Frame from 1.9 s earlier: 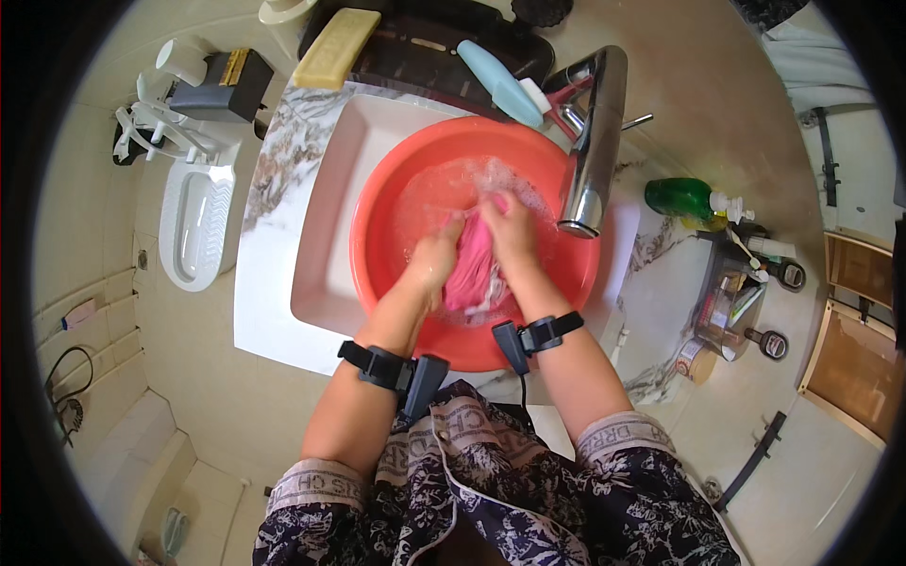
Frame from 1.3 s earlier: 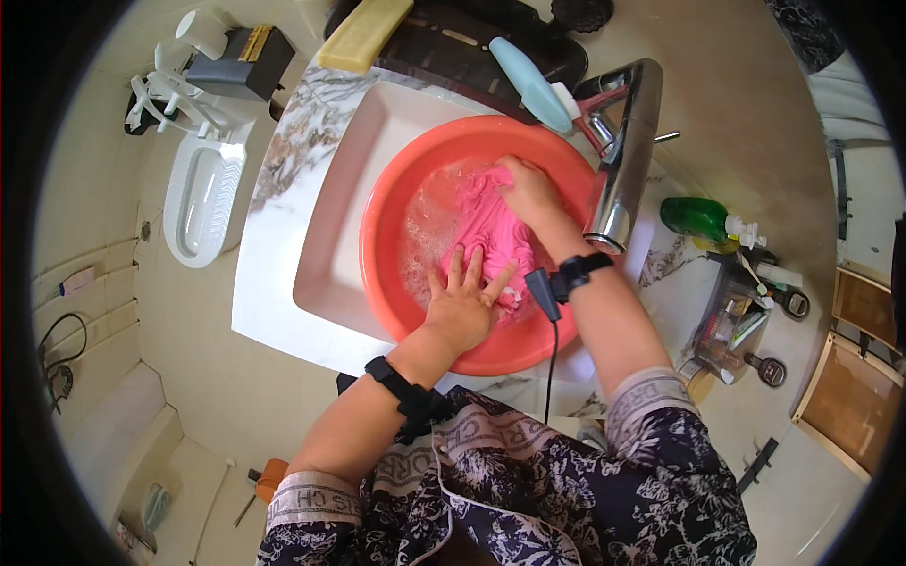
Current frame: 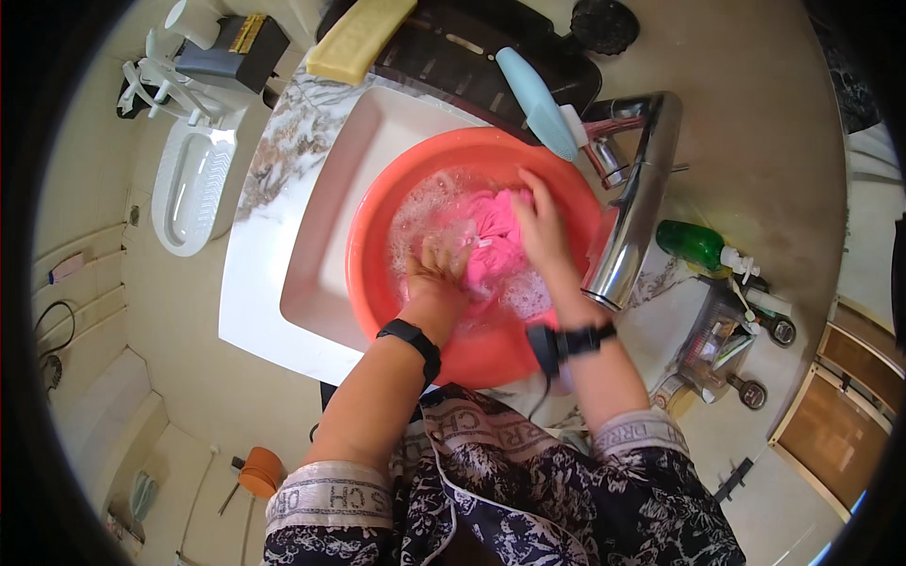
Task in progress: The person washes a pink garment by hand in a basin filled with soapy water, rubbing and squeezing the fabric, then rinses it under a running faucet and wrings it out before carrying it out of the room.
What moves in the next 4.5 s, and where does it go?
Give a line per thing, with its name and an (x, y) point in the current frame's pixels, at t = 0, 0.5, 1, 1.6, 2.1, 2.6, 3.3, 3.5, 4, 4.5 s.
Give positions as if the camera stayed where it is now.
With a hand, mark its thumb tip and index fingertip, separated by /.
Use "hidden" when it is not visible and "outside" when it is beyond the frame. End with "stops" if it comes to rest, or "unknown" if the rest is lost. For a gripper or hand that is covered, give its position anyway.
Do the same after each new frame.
pink garment: (493, 235) (505, 234) (491, 236) (431, 261) (496, 269) (460, 243) (491, 253) (485, 255) (461, 267) (455, 242)
left hand: (479, 289)/(463, 250) (483, 293)/(471, 255) (472, 292)/(478, 248) (405, 219)/(445, 231) (470, 216)/(472, 218) (424, 201)/(462, 208) (443, 193)/(441, 179) (446, 233)/(441, 214) (451, 236)/(476, 236) (422, 219)/(441, 234)
right hand: (511, 197)/(517, 176) (517, 185)/(522, 169) (508, 189)/(525, 178) (426, 264)/(435, 237) (539, 239)/(539, 248) (453, 224)/(466, 201) (537, 254)/(541, 254) (505, 211)/(533, 186) (441, 261)/(458, 261) (458, 226)/(477, 199)

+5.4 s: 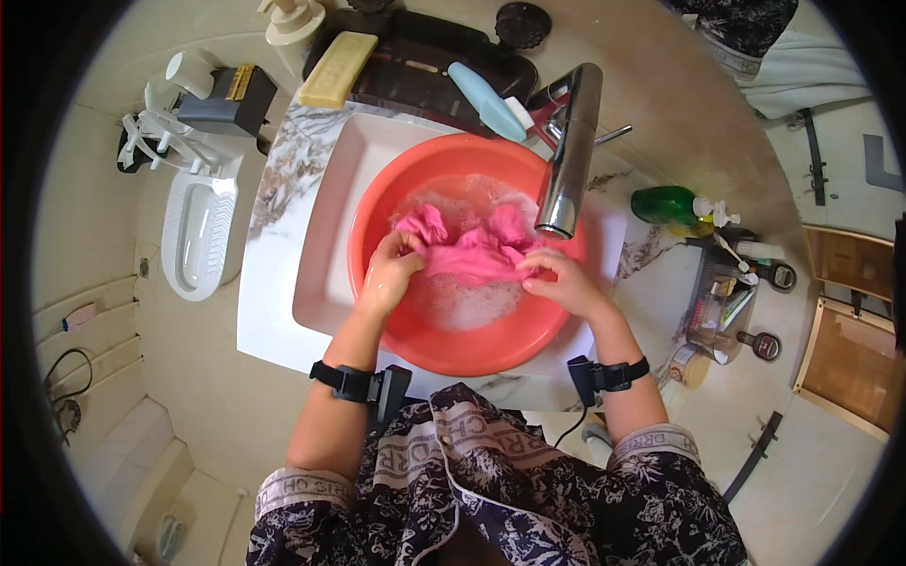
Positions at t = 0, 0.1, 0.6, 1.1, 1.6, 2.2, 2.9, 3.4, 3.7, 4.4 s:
pink garment: (469, 252) (471, 254) (432, 266) (475, 254) (471, 249) (490, 255) (450, 273) (483, 251) (450, 248) (482, 265)
left hand: (414, 251)/(415, 243) (415, 257)/(412, 245) (420, 226)/(448, 229) (419, 195)/(442, 201) (432, 239)/(451, 251) (448, 224)/(450, 233) (409, 228)/(435, 238) (422, 213)/(424, 218) (420, 245)/(392, 235) (471, 236)/(480, 236)
right hand: (525, 284)/(521, 266) (529, 270)/(525, 249) (413, 288)/(414, 264) (526, 241)/(525, 239) (451, 240)/(461, 217) (544, 215)/(545, 217) (419, 281)/(424, 262) (522, 211)/(534, 203) (460, 249)/(462, 217) (490, 234)/(507, 229)

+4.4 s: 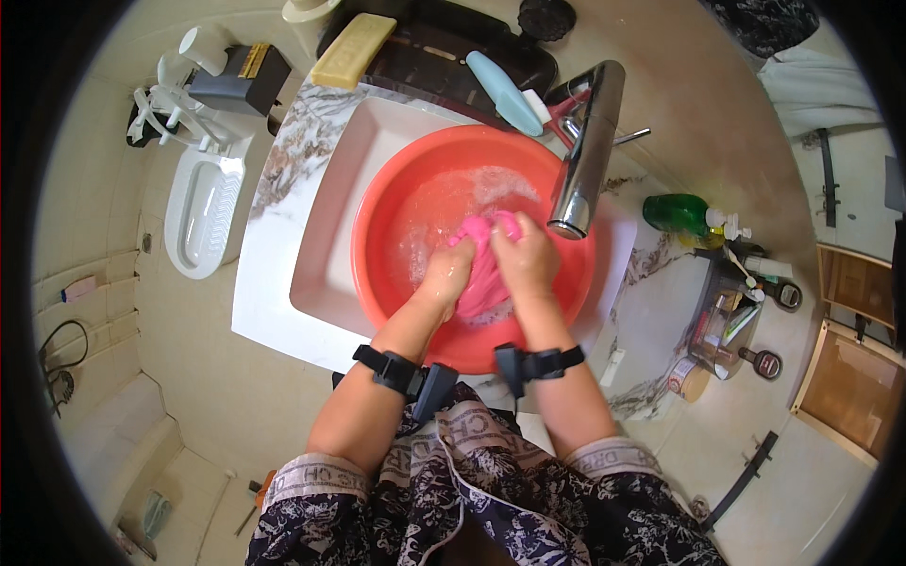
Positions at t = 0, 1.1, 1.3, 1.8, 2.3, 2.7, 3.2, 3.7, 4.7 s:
pink garment: (483, 263) (463, 247) (467, 250) (442, 255) (534, 281) (513, 274) (491, 298) (524, 303) (504, 277)
left hand: (473, 233)/(482, 233) (449, 261)/(450, 217) (445, 264)/(446, 220) (403, 227)/(445, 243) (476, 222)/(504, 215) (499, 255)/(530, 254) (469, 239)/(506, 256) (513, 277)/(532, 277) (484, 256)/(480, 247)
right hand: (493, 232)/(509, 228) (463, 246)/(479, 210) (468, 250)/(479, 212) (448, 249)/(450, 232) (613, 293)/(582, 269) (564, 244)/(529, 227) (512, 307)/(516, 299) (564, 262)/(534, 240) (525, 239)/(525, 238)

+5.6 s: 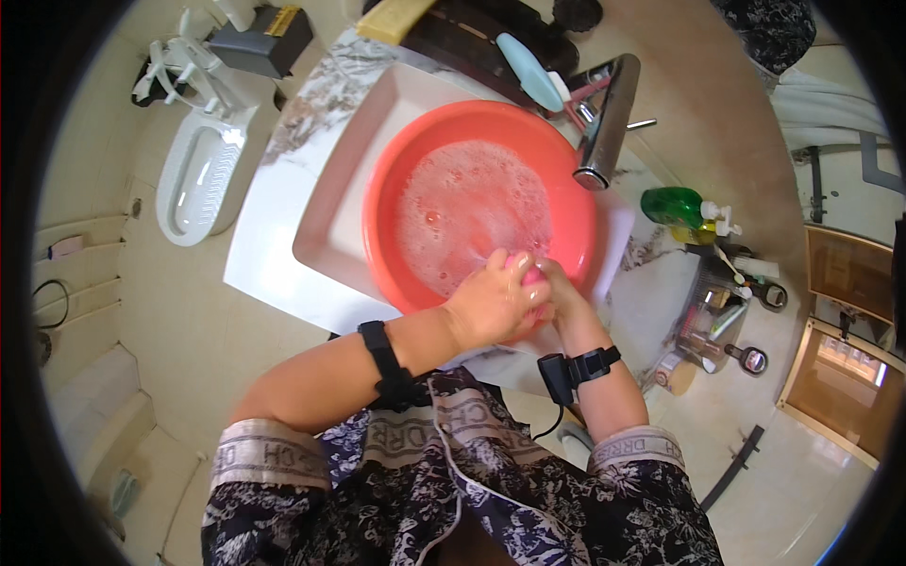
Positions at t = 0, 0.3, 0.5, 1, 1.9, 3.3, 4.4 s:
pink garment: (531, 280) (477, 239) (418, 219) (357, 224) (330, 213) (488, 223) (455, 212)
orange-red plastic basin: (478, 215) (478, 215) (485, 219) (549, 287) (645, 340) (490, 230) (490, 230)
chrome faucet lever: (641, 125) (641, 125) (641, 125) (641, 125) (641, 125) (618, 132) (631, 143)
left hand: (533, 314)/(540, 299) (460, 225)/(445, 212) (387, 212)/(378, 205) (317, 219)/(314, 212) (295, 196)/(298, 190) (475, 236)/(470, 225) (516, 177)/(520, 192)
right hand: (530, 261)/(510, 266) (573, 253)/(579, 235) (573, 272)/(583, 258) (657, 287)/(659, 254) (684, 369)/(690, 359) (629, 138)/(621, 122) (530, 168)/(534, 201)

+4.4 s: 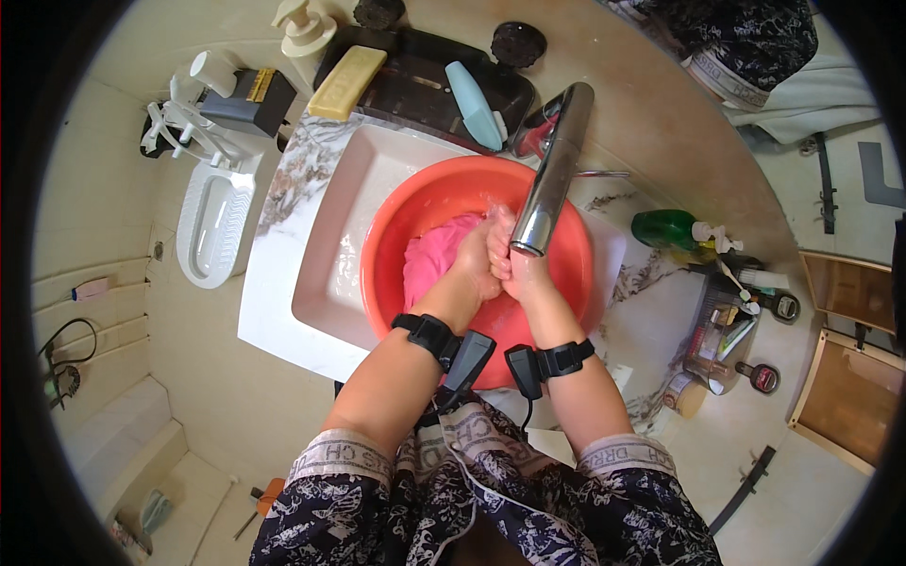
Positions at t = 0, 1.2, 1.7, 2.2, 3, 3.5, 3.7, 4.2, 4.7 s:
pink garment: (436, 260) (471, 267) (529, 310) (511, 329) (443, 279) (450, 277) (457, 254) (413, 295) (479, 283)
orange-red plastic basin: (477, 270) (477, 270) (477, 270) (477, 270) (477, 270) (477, 270) (477, 270) (463, 271) (458, 270)
left hand: (495, 217)/(498, 234) (453, 299)/(448, 252) (435, 223)/(443, 220) (440, 219)/(443, 229) (408, 248)/(406, 257) (436, 234)/(462, 239) (413, 235)/(420, 236) (356, 271)/(348, 242) (332, 268)/(329, 249)
right hand: (504, 209)/(511, 242) (507, 247)/(499, 246) (664, 266)/(649, 260) (659, 270)/(644, 264) (458, 254)/(488, 221) (444, 269)/(452, 249) (511, 225)/(523, 209) (415, 335)/(400, 297) (556, 230)/(559, 201)

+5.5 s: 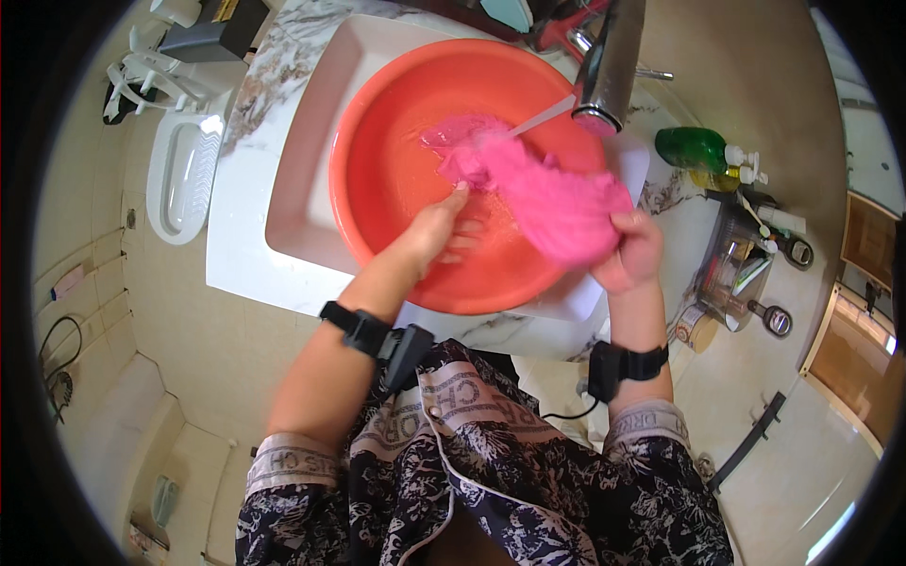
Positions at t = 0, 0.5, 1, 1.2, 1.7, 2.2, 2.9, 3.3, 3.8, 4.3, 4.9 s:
pink garment: (549, 195) (631, 256) (702, 247) (685, 221) (718, 254) (719, 272) (546, 223) (580, 265) (622, 341) (671, 366) (656, 349)
orange-red plastic basin: (469, 175) (469, 175) (469, 175) (469, 175) (469, 175) (472, 177) (462, 161) (508, 184) (615, 226) (720, 244) (692, 239)
left hand: (463, 186)/(483, 217) (461, 175)/(475, 175) (379, 144)/(431, 139) (331, 133)/(381, 132) (348, 215)/(321, 175) (370, 219)/(347, 180) (301, 185)/(301, 169) (304, 167)/(316, 159) (428, 148)/(466, 152) (510, 103)/(540, 111) (538, 141)/(531, 124)
right hand: (621, 208)/(593, 172) (787, 354)/(784, 290) (861, 360)/(872, 252) (863, 327)/(868, 254) (868, 360)/(884, 298) (853, 386)/(869, 318) (574, 211)/(573, 201) (631, 263)/(615, 237) (684, 351)/(699, 299) (746, 405)/(769, 372) (747, 385)/(765, 341)

